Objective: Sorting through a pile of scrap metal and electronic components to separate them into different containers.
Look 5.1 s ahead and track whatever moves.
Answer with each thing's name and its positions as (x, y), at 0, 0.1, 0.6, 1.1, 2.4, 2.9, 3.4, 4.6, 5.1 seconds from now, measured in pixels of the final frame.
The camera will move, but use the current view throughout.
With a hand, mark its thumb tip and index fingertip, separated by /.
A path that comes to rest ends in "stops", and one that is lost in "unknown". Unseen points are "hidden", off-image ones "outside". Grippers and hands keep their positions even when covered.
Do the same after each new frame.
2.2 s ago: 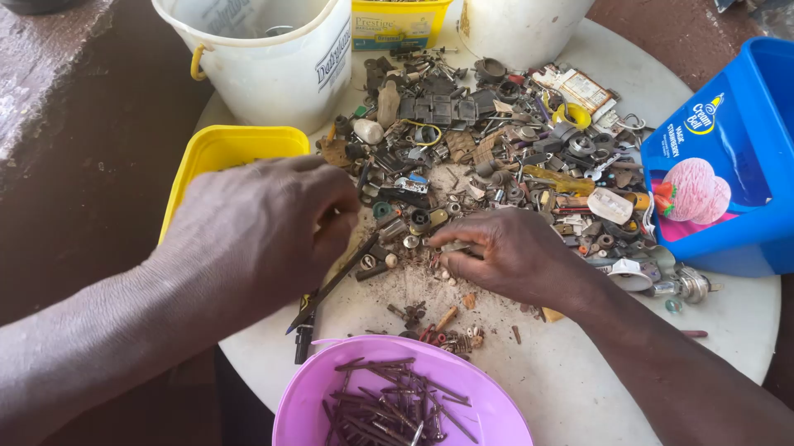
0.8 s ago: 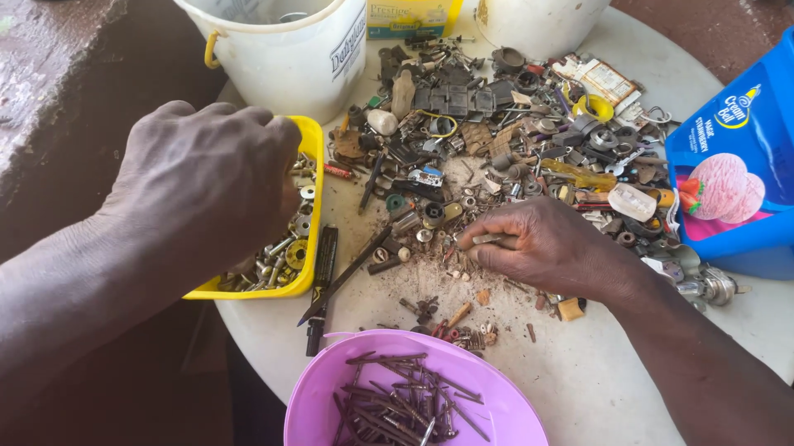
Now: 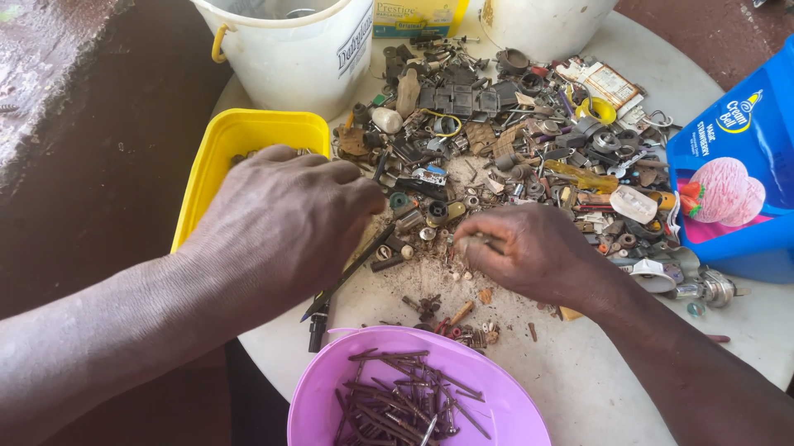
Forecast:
short metal rod: (489, 240) (497, 228) (499, 228) (501, 229) (512, 256) (516, 248) (516, 268) (517, 263) (505, 258)
left hand: (370, 209)/(350, 231) (412, 231)/(382, 231) (435, 242)/(414, 246) (254, 169)/(229, 201) (319, 184)/(283, 209) (319, 187)/(288, 206) (321, 183)/(282, 209) (317, 183)/(274, 209) (316, 183)/(274, 212)
right hand: (465, 247)/(459, 242) (461, 239)/(451, 233) (447, 250)/(431, 249) (489, 243)/(473, 241) (485, 262)/(475, 263) (496, 256)/(487, 255) (500, 275)/(490, 278) (521, 275)/(511, 282) (500, 265)/(493, 271)

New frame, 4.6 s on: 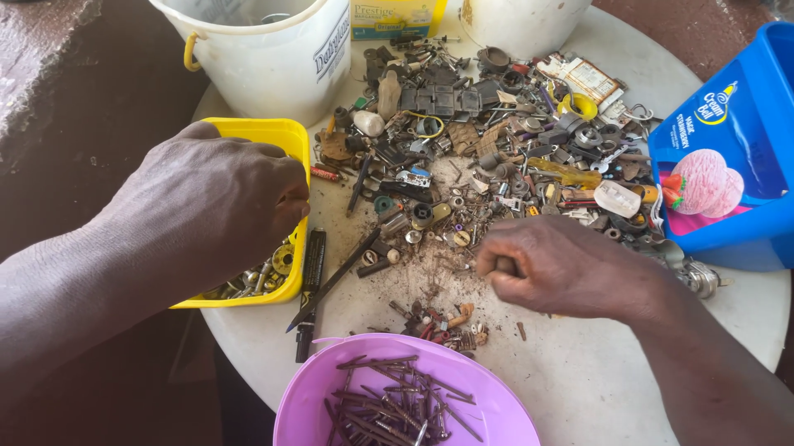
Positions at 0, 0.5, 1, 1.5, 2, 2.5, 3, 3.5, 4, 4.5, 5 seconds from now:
short metal rod: (505, 264) (493, 259) (487, 251) (475, 286) (467, 295) (541, 236) (543, 251) (534, 242) (525, 234) (517, 226) (511, 232)
left hand: (299, 193)/(257, 221) (299, 193)/(257, 224) (298, 194)/(260, 226) (299, 191)/(259, 225) (303, 195)/(268, 221) (301, 195)/(256, 226) (295, 192)/(256, 223) (300, 193)/(264, 220) (292, 143)/(309, 150) (273, 202)/(289, 213) (274, 201)/(268, 204)
right hand: (509, 276)/(499, 282) (488, 266)/(482, 272) (474, 258)/(468, 256) (459, 293)/(461, 298) (458, 302)/(455, 310) (516, 250)/(510, 260) (533, 268)/(531, 279) (524, 245)/(494, 246) (512, 222)/(504, 231) (502, 239)/(494, 248) (488, 245)/(491, 255)

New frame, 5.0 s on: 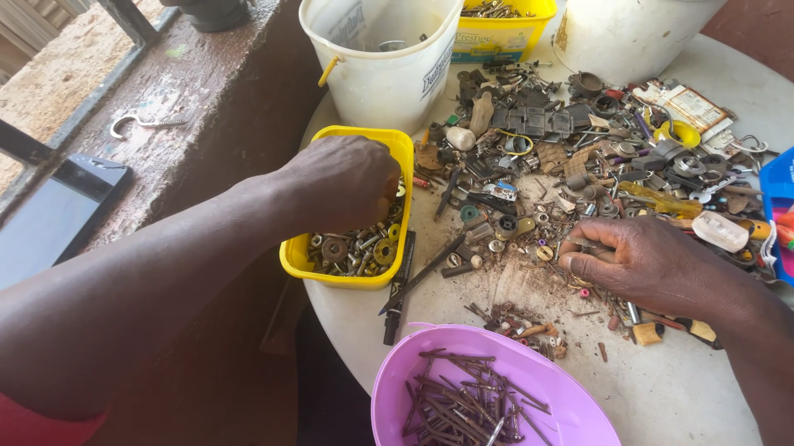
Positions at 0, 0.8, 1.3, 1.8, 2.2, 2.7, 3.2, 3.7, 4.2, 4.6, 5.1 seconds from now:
black cylindrical cap with silver end: (506, 227) (506, 227) (506, 227) (506, 227) (506, 227) (506, 227) (506, 227) (506, 227) (506, 227) (506, 227) (531, 227)
short metal rod: (595, 250) (594, 247) (571, 265) (607, 311) (600, 239) (614, 231) (577, 255) (576, 258) (548, 281) (577, 231) (560, 227)
left hand: (375, 197)/(368, 200) (462, 377)/(482, 375) (463, 310)/(470, 316) (464, 313)/(461, 319) (446, 330)/(452, 329) (447, 326)/(443, 326) (446, 325)/(436, 325) (460, 281)/(433, 281) (514, 301)/(523, 288) (413, 171)/(391, 179) (423, 192)/(412, 203)
right hand: (569, 260)/(571, 271) (575, 256)/(558, 257) (564, 272)/(572, 279) (586, 340)/(587, 344) (580, 247)/(561, 243) (602, 240)/(581, 232) (568, 263)/(555, 259) (569, 263)/(559, 262) (518, 304)/(520, 306) (550, 233)/(539, 224) (531, 239)/(526, 226)

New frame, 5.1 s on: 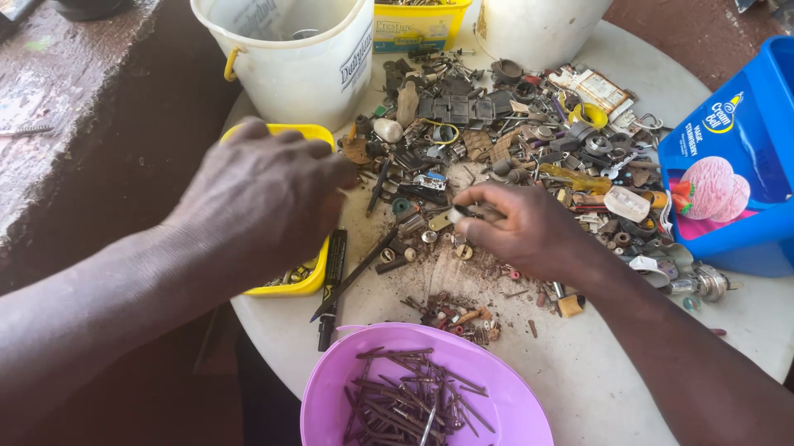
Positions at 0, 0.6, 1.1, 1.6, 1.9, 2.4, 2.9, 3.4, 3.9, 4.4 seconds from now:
black cylindrical cap with silver end: (458, 214) (480, 208) (498, 325) (512, 351) stops
small tan block: (569, 305) (569, 305) (569, 305) (569, 305) (569, 305) (569, 305) (569, 305) (566, 316) (529, 374) (529, 374)
short metal rod: (486, 212) (518, 204) (517, 293) (518, 307) (580, 224) (595, 290) (610, 359) (603, 339) (586, 325) hidden
left hand: (340, 188)/(331, 200) (370, 224)/(352, 230) (369, 229)/(362, 226) (369, 231)/(363, 229) (365, 235)/(365, 226) (364, 236)/(365, 227) (365, 230)/(362, 223) (363, 229)/(364, 223) (364, 230)/(362, 225) (450, 304)/(453, 276)
right hand: (460, 227)/(456, 214) (487, 210)/(486, 214) (512, 328)/(513, 328) (512, 326)/(501, 339) (550, 241)/(555, 257) (600, 321)/(577, 300) (572, 350)/(569, 333) (572, 327)/(566, 311) (552, 314)/(554, 302) (505, 329)/(505, 327)

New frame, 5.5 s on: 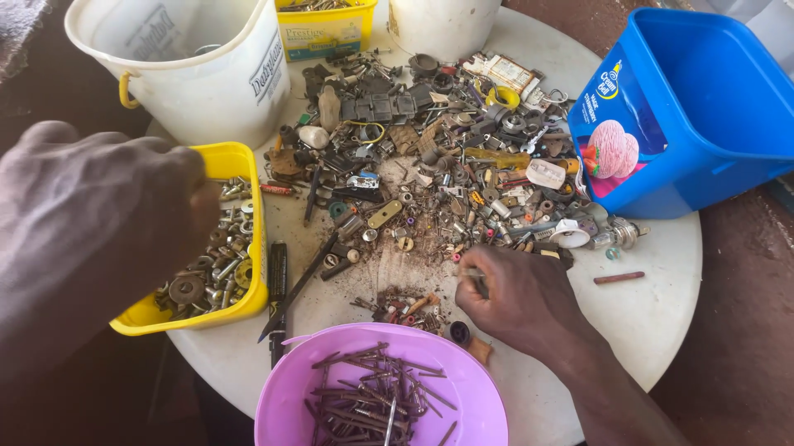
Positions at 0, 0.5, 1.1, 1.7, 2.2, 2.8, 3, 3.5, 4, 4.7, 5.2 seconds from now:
short metal rod: (476, 280) (462, 278) (435, 274) (433, 269) (445, 260) (458, 250) (462, 247) (465, 248) hidden hidden hidden
left hand: (208, 175)/(168, 222) (376, 286)/(390, 256) (276, 167)/(254, 188) (251, 173)/(278, 168) (254, 174)/(278, 167) (254, 178)/(280, 165) (253, 180)/(278, 169) (256, 183)/(281, 169) (257, 183)/(279, 174) (258, 203)/(296, 199) (255, 206)/(292, 201)
right hand: (470, 284)/(469, 278) (386, 287)/(381, 287) (408, 307)/(402, 307) (420, 285)/(425, 286) (425, 245)/(418, 251) (455, 240)/(434, 254) (463, 258)/(441, 269) (469, 260)/(445, 267) (490, 209)/(473, 208) (504, 255)/(491, 252) (506, 256)/(490, 240)

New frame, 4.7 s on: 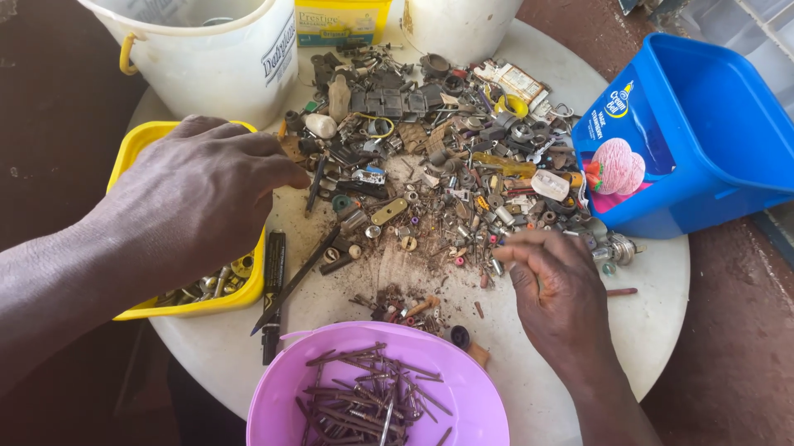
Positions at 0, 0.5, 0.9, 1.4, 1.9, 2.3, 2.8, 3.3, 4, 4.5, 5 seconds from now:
short metal rod: hidden hidden (530, 297) (530, 296) (551, 315) (569, 331) hidden hidden hidden hidden hidden
right hand: (511, 260)/(497, 256) (511, 261)/(496, 244) (512, 279)/(493, 269) (514, 282)/(494, 268) (526, 283)/(510, 265) (537, 311)/(525, 290) (513, 301)/(496, 282) (516, 296)/(498, 280) (503, 293)/(483, 276) (477, 293)/(459, 283) (483, 285)/(467, 271)

